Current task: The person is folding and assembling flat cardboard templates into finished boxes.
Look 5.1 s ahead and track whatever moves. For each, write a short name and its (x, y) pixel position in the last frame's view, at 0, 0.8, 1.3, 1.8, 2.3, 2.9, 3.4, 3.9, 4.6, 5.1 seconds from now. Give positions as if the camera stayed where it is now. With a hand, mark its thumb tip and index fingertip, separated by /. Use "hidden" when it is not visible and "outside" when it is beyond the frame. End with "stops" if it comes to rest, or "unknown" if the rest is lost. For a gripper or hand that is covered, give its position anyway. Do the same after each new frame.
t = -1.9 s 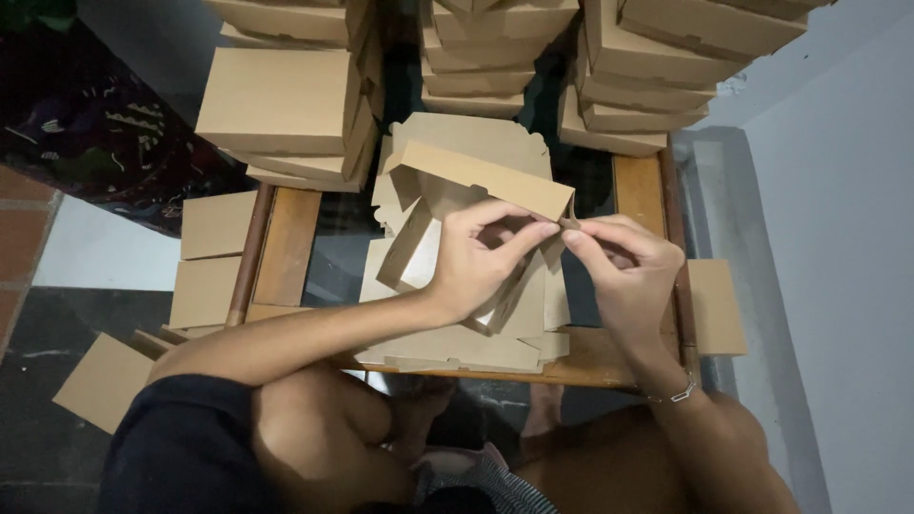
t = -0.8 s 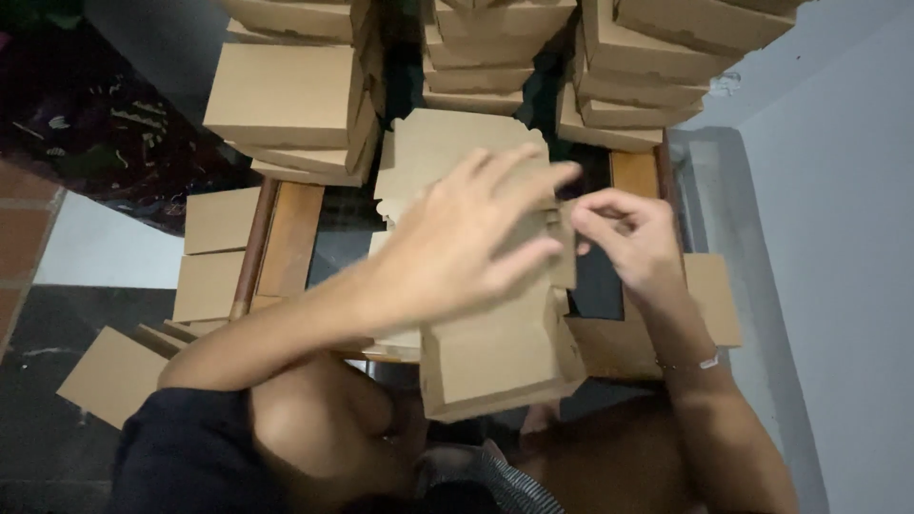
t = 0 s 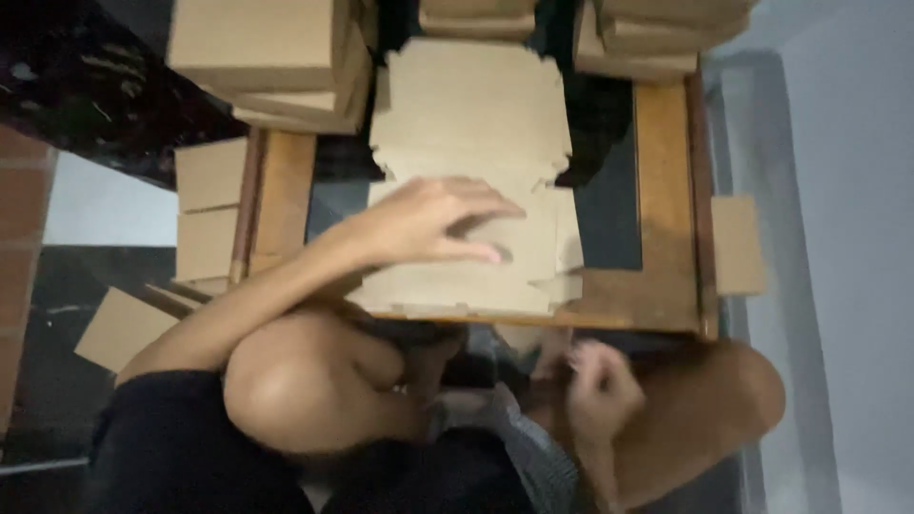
brown cardboard box with hinged lid: (526, 340) (525, 334) (522, 500) (518, 200) (487, 152) (512, 107) (542, 120) (528, 127) stops
left hand: (506, 268)/(520, 218) (503, 291)/(511, 268) (543, 432)/(610, 362) (428, 122)/(461, 92) (420, 132)/(413, 82) (401, 37)/(453, 35) (437, 95)/(445, 82) (427, 121)/(450, 97) stops
right hand: (592, 349)/(583, 347) (565, 321)/(567, 323) outside/(601, 428) (508, 101)/(492, 0) (490, 38)/(510, 30) (453, 64)/(428, 59) (451, 113)/(451, 110) (436, 123)/(437, 116) (433, 129)/(437, 123) (440, 130)/(437, 124)

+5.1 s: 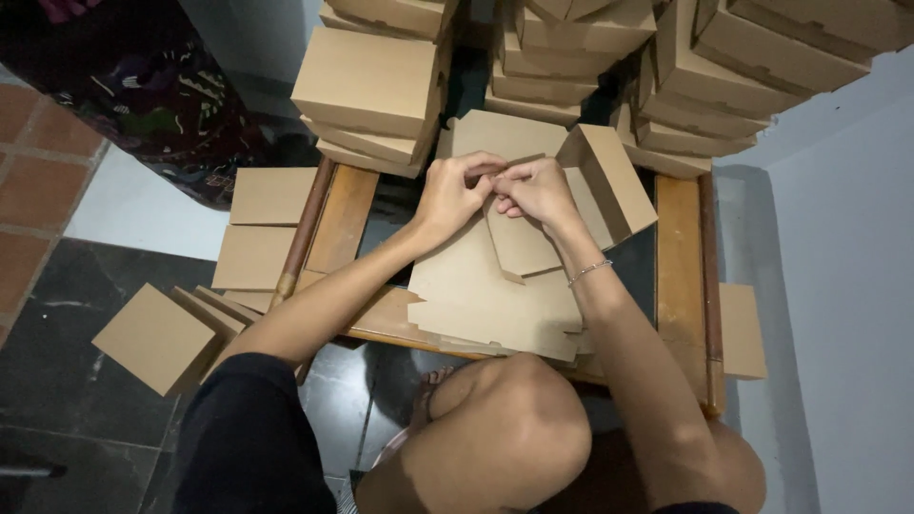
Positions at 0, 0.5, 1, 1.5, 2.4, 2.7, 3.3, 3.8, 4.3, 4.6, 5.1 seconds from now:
brown cardboard box with hinged lid: (571, 200) (571, 201) (572, 199) (571, 201) (574, 196) (578, 200) (579, 190) (577, 184) (567, 174) (569, 170) (556, 199)
left hand: (491, 178)/(514, 161) (492, 175)/(513, 159) (490, 170)/(509, 150) (490, 172)/(510, 152) (486, 172)/(514, 163) (544, 271)/(546, 231) (546, 254)/(530, 258) (543, 244)/(530, 254) (561, 239)/(555, 255) (585, 242)/(589, 254) (634, 254)/(630, 250)
right hand: (494, 186)/(491, 181) (493, 189)/(495, 190) (497, 180)/(504, 197) (497, 185)/(510, 199) (509, 206)/(515, 226) (545, 280)/(546, 273) (563, 261)/(562, 264) (572, 256)/(576, 257) (603, 247)/(592, 250) (613, 242)/(616, 228) (659, 214)/(657, 207)

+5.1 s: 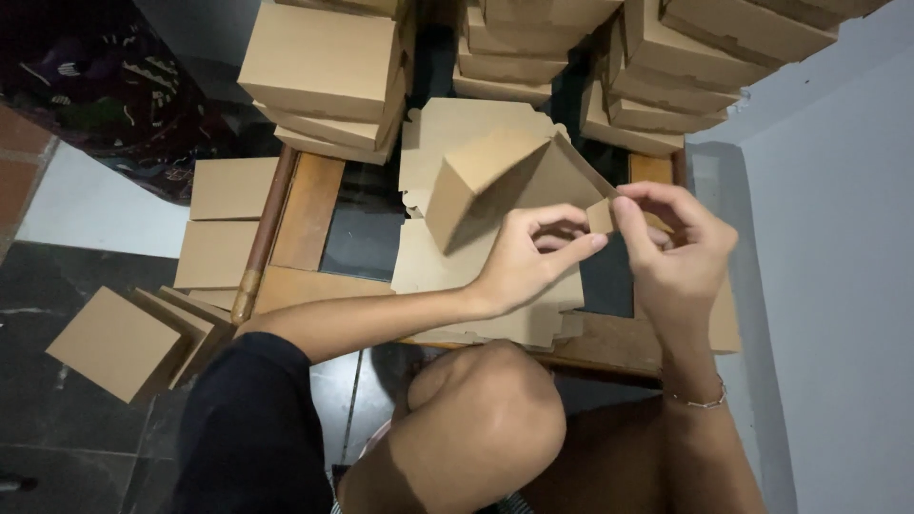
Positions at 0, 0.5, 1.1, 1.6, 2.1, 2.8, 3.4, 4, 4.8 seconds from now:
brown cardboard box with hinged lid: (521, 186) (534, 170) (534, 173) (532, 173) (527, 172) (521, 174) (504, 209) (503, 200) (500, 207)
left hand: (602, 240)/(599, 236) (601, 230)/(595, 227) (593, 231)/(595, 233) (590, 231)/(593, 228) (585, 225)/(588, 211) (572, 227)/(578, 215) (578, 241)/(574, 213) (568, 230)/(570, 215) (586, 246)/(590, 218)
right hand: (625, 198)/(623, 192) (626, 202)/(618, 202) (620, 209)/(618, 210) (619, 212)/(613, 218) (609, 216)/(606, 213) (606, 218)/(607, 211) (611, 215)/(610, 204) (598, 218)/(600, 214) (599, 214)/(601, 208)

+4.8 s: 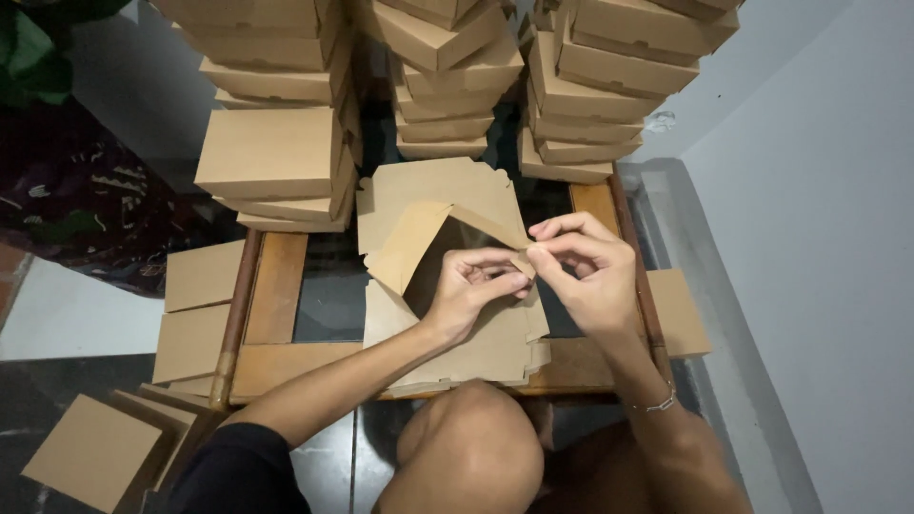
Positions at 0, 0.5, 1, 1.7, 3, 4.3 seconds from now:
brown cardboard box with hinged lid: (446, 257) (443, 264) (438, 264) (434, 267) (467, 246) (440, 276)
left hand: (529, 279)/(528, 254) (525, 276)/(522, 257) (522, 275)/(523, 262) (511, 271)/(513, 266) (534, 300)/(520, 218) (400, 196)/(439, 205)
right hand: (530, 250)/(530, 244) (526, 252)/(525, 248) (519, 254)/(519, 250) (521, 262)/(519, 251) (559, 223)/(555, 208) (487, 245)/(482, 246)

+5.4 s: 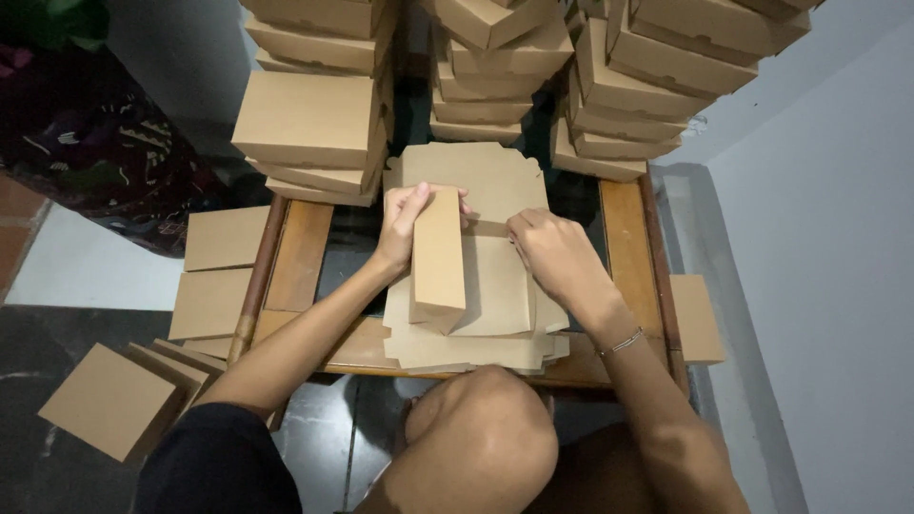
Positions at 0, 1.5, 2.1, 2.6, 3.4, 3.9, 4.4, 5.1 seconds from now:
brown cardboard box with hinged lid: (471, 264) (473, 268) (485, 254) (535, 246) (573, 258) (564, 253) (555, 247) (554, 244)
left hand: (430, 182)/(468, 192) (435, 190)/(471, 200) (450, 251)/(454, 214) (510, 376)/(519, 340) (510, 254)/(513, 196) (525, 233)/(517, 185) (525, 233)/(513, 189) (534, 234)/(525, 192)
right hand: (515, 233)/(519, 241) (513, 231)/(513, 243) (533, 219)/(534, 222) (576, 202)/(571, 198) (531, 244)/(524, 245) (532, 232)/(537, 221) (518, 245)/(531, 222) (517, 241)/(513, 241)

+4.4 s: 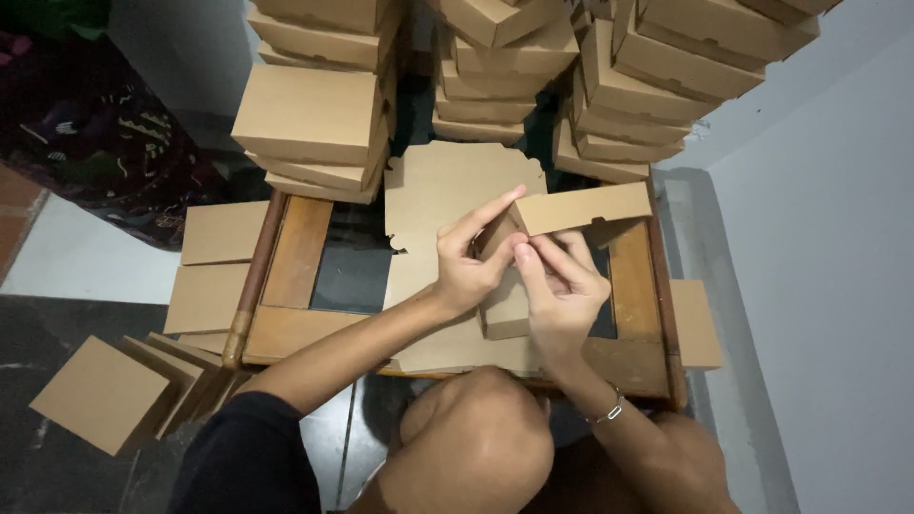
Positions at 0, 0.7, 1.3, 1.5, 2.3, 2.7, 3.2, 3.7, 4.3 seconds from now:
brown cardboard box with hinged lid: (560, 250) (559, 246) (562, 247) (563, 250) (571, 263) (572, 262) (536, 235) (540, 225) (553, 185)
left hand: (529, 235)/(519, 190) (539, 236)/(531, 194) (535, 244)/(528, 176) (540, 249)/(545, 199) (538, 258)/(536, 210) (541, 261)/(529, 208) (484, 173)/(487, 154) (421, 207)/(464, 150) (533, 269)/(463, 151)
right hand: (523, 247)/(536, 223) (521, 243)/(518, 243) (529, 244)/(516, 239) (519, 243)/(522, 219) (518, 253)/(519, 248) (497, 249)/(504, 250) (597, 207)/(638, 165) (593, 220)/(595, 209) (571, 231)/(595, 208)

